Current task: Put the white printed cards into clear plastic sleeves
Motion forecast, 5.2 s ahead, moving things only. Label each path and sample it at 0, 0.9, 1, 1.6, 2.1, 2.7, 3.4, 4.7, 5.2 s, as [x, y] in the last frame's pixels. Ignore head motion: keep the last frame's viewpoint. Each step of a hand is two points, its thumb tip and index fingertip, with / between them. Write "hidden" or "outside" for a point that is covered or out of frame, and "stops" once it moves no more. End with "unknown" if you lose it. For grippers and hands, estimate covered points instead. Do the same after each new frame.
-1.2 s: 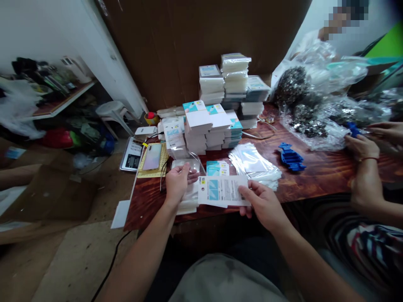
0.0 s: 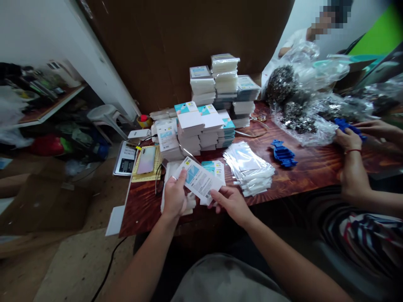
white and teal printed card: [199, 180] [192, 169] [193, 166] [241, 159] [242, 159] [242, 159] [242, 159] [242, 159] hidden
clear plastic sleeve: [192, 174] [192, 169] [193, 166] [241, 159] [242, 159] [242, 159] [242, 159] [242, 159] hidden
white and teal printed card: [215, 170] [215, 170] [215, 170] [215, 170] [212, 181] [221, 173] [205, 192] [183, 172] [242, 159]
clear plastic sleeve: hidden hidden hidden [180, 181] [179, 181] [188, 179] [180, 174] [184, 172] [242, 159]
left hand: [188, 170]/[189, 170] [205, 185]/[203, 183] [206, 186]/[205, 188] [177, 184]/[165, 183] [167, 177]/[167, 181] [186, 170]/[186, 173] [181, 169]/[181, 173] [191, 179]/[194, 179] [187, 185]/[173, 180]
right hand: [211, 191]/[208, 190] [208, 180]/[215, 189] [209, 178]/[210, 182] [240, 166]/[242, 166] [217, 206]/[212, 202] [238, 186]/[235, 186] [221, 186]/[226, 192] [194, 182]/[202, 185] [250, 160]/[258, 160]

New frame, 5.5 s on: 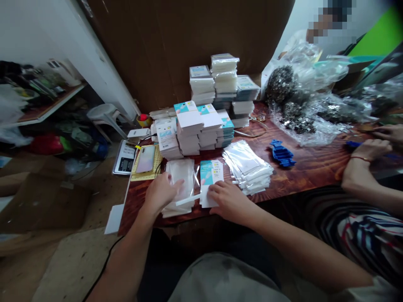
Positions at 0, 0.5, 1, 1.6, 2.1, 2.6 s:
white and teal printed card: [212, 178] [213, 185] [218, 169] [216, 178] [212, 182] [198, 177]
clear plastic sleeve: [181, 180] [180, 179] [178, 175] [181, 176] [181, 174] [192, 174]
left hand: [183, 182]/[173, 182] [179, 186]/[166, 179] [170, 171]/[171, 176] [189, 169]/[187, 171] [192, 168]/[190, 172] [191, 173]/[193, 171]
right hand: [211, 208]/[211, 197] [220, 206]/[220, 209] [233, 182]/[228, 180] [235, 177]/[233, 180] [228, 183]/[228, 187] [209, 188]/[206, 174]

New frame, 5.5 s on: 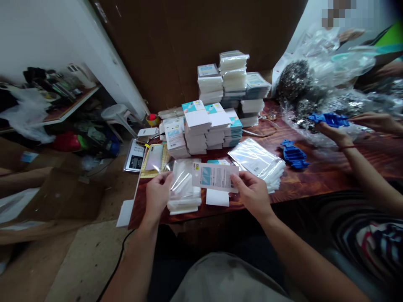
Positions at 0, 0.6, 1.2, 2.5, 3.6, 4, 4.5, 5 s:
white and teal printed card: [215, 177] [215, 182] [205, 182] [208, 156] [253, 157] stops
clear plastic sleeve: [178, 176] [183, 170] [198, 176] [208, 156] [253, 157] stops
white and teal printed card: [218, 193] [218, 193] [218, 193] [218, 193] [224, 176] [242, 171] [224, 185] [223, 181]
clear plastic sleeve: hidden hidden hidden hidden [189, 178] [190, 180] [189, 169] [188, 173]
left hand: [174, 175]/[171, 173] [191, 170]/[191, 175] [196, 177]/[200, 178] [202, 182]/[203, 183] [190, 188]/[183, 178] [195, 178]/[191, 180] [191, 163]/[190, 167] [191, 165]/[192, 170]
right hand: [233, 176]/[231, 179] [228, 179]/[231, 182] [215, 181]/[212, 171] [225, 163]/[224, 166] [239, 190]/[231, 185] [258, 178]/[258, 176] [239, 185]/[240, 187] [237, 180]/[240, 183]

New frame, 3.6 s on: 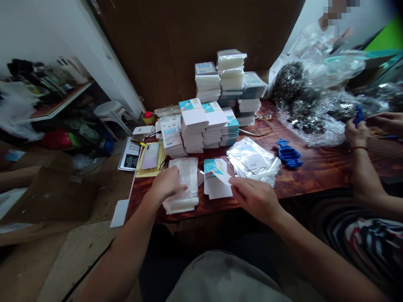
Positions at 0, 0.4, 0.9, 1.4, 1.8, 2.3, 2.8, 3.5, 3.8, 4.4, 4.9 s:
white and teal printed card: [221, 175] [239, 170] [221, 184] [220, 180] [216, 186] [216, 190] [209, 174] [216, 154] [248, 156] [243, 156] [245, 158]
clear plastic sleeve: [185, 177] [187, 180] [185, 169] [183, 172] [183, 171] [185, 164] [179, 164] [215, 154] [248, 156] [243, 156] [245, 158]
white and teal printed card: hidden [214, 166] [214, 166] [214, 166] [214, 166] [214, 166] [214, 166] [214, 166] [214, 166] [214, 166] [216, 176]
left hand: [187, 187]/[179, 177] [192, 177]/[188, 179] [187, 162]/[187, 167] [188, 164]/[189, 169] [180, 166]/[181, 165] [194, 164]/[193, 168] [199, 167]/[198, 168] [198, 170]/[199, 174] [182, 183]/[169, 179] [176, 182]/[169, 170] [181, 169]/[179, 171]
right hand: [236, 189]/[227, 184] [254, 177]/[254, 175] [236, 184]/[237, 186] [234, 179]/[236, 182] [229, 182]/[231, 185] [231, 186]/[234, 191] [223, 180]/[223, 180] [233, 162]/[232, 169] [256, 158]/[266, 154] [235, 162]/[250, 144] [215, 204]/[214, 193]

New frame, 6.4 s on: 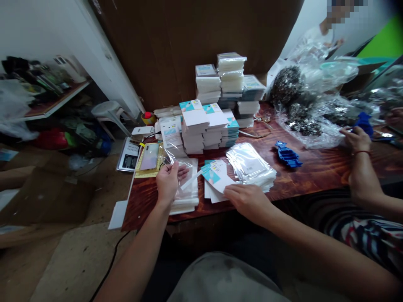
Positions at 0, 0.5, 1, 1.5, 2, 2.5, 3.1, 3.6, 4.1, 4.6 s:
white and teal printed card: [217, 178] [217, 187] [216, 180] [207, 173] [197, 171] [218, 155] [248, 158] stops
clear plastic sleeve: [183, 172] [183, 163] [183, 163] [176, 168] [193, 169] [218, 155] [248, 158] stops
white and teal printed card: hidden [217, 165] [217, 165] [217, 165] [217, 165] [217, 165] [215, 177] [215, 180] [236, 170] [213, 181]
left hand: [178, 161]/[178, 166] [185, 164]/[185, 168] [188, 166]/[186, 169] [192, 169]/[191, 172] [200, 175]/[203, 172] [208, 182]/[205, 181] [177, 180]/[170, 182] [184, 169]/[181, 174] [188, 164]/[188, 168] [189, 164]/[187, 168]
right hand: [229, 194]/[230, 198] [230, 176]/[236, 184] [233, 171]/[234, 178] [228, 174]/[225, 177] [218, 177]/[218, 166] [236, 162]/[237, 159] [222, 202]/[217, 189] [223, 202]/[220, 198] [241, 179]/[238, 177] [227, 179]/[228, 181]

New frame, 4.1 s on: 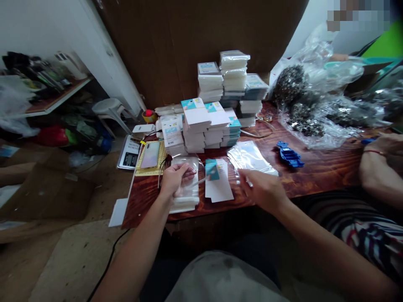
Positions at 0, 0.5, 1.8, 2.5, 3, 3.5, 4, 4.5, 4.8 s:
white and teal printed card: [237, 170] [213, 180] [193, 166] [249, 154] [250, 157] stops
clear plastic sleeve: [186, 174] [184, 170] [193, 166] [249, 154] [250, 157] stops
white and teal printed card: [218, 180] [218, 180] [218, 180] [218, 180] [219, 179] [224, 168] [221, 190] [215, 184] [213, 179]
clear plastic sleeve: hidden hidden hidden [184, 177] [183, 177] [186, 174] [188, 170] [185, 170] [185, 168]
left hand: [189, 163]/[188, 167] [190, 163]/[188, 167] [199, 174]/[203, 171] [181, 178]/[170, 179] [172, 177]/[170, 183] [184, 167]/[182, 170] [189, 165]/[189, 169] [191, 165]/[190, 170] [186, 164]/[184, 167]
right hand: [242, 179]/[239, 177] [228, 178]/[228, 181] [206, 173]/[209, 171] [256, 155]/[261, 153] [221, 203]/[220, 198] [237, 178]/[236, 177] [233, 181]/[230, 184] [228, 180]/[225, 181] [225, 176]/[223, 177]

